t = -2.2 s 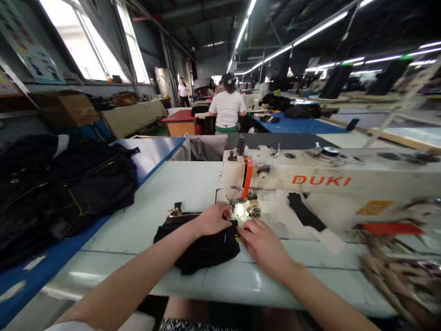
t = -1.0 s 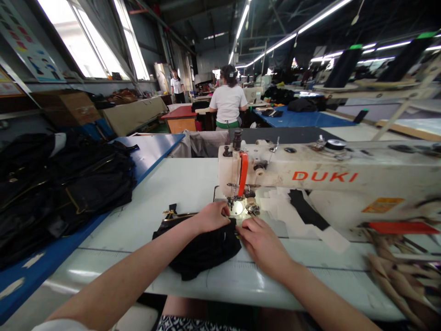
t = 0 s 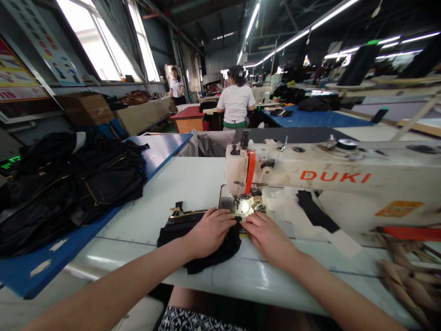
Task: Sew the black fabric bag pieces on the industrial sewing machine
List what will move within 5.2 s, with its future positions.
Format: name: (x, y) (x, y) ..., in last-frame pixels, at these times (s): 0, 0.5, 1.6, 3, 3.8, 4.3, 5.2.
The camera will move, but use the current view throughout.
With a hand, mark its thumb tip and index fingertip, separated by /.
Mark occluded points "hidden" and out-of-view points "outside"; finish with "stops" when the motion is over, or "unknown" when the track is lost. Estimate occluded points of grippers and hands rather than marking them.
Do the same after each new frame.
black zippered fabric bag piece: (198, 239) (198, 222) (201, 210) stops
left hand: (229, 229)/(239, 225) (226, 220)/(236, 216) (226, 212)/(237, 208) (226, 215)/(238, 212) (227, 209)/(237, 208) (227, 209)/(237, 209) (226, 214)/(238, 213)
right hand: (249, 231)/(239, 228) (243, 222)/(237, 219) (243, 214)/(239, 213) stops

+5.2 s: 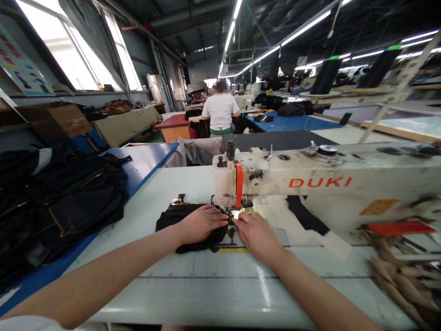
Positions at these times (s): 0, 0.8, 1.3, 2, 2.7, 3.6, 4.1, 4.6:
black zippered fabric bag piece: (192, 226) (192, 226) (191, 226) (190, 224) (192, 224) (182, 221) (182, 222) (176, 228)
left hand: (218, 228)/(230, 225) (220, 229)/(231, 224) (218, 229)/(230, 223) (218, 221)/(229, 220) (219, 219)/(229, 218) (211, 245)/(208, 223) (208, 232)/(216, 223) (215, 229)/(222, 217)
right hand: (237, 226)/(234, 225) (239, 229)/(234, 228) (239, 230)/(234, 228) (239, 227)/(236, 226) (241, 227)/(236, 226) (240, 231)/(232, 233) (258, 248)/(247, 246) outside

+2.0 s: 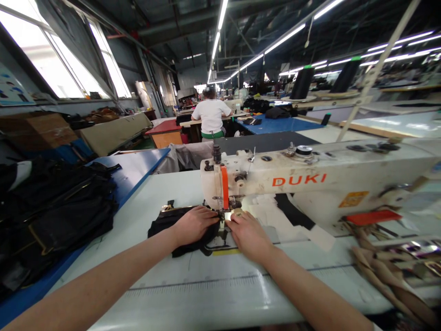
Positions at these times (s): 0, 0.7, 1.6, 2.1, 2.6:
black zippered fabric bag piece: (183, 229) (184, 229) (174, 227) (174, 228) (168, 235)
left hand: (210, 225)/(221, 222) (211, 222)/(221, 220) (204, 248)/(201, 226) (201, 236)/(209, 226) (208, 232)/(214, 220)
right hand: (231, 229)/(228, 227) (232, 228)/(228, 228) (232, 232)/(225, 235) (249, 247)/(239, 247) (434, 256)/(413, 243)

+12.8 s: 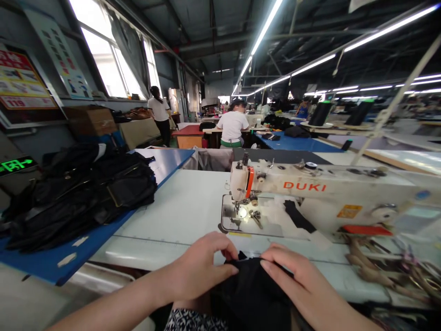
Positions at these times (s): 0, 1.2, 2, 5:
black zippered fabric bag piece: (254, 292) (216, 290) (173, 233) (214, 213)
left hand: (233, 271)/(237, 263) (221, 257)/(214, 255) (200, 201)/(202, 204) unknown
right hand: (263, 260)/(264, 279) (240, 254)/(246, 271) (199, 223)/(200, 228) (244, 224)/(238, 226)

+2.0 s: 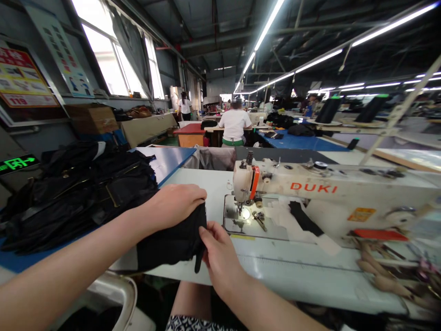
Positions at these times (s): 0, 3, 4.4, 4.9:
black zippered fabric bag piece: (172, 237) (216, 214) (213, 214) (211, 213)
right hand: (201, 226)/(202, 232) (248, 226)/(241, 229) (249, 230)/(241, 229) (249, 231)/(241, 230)

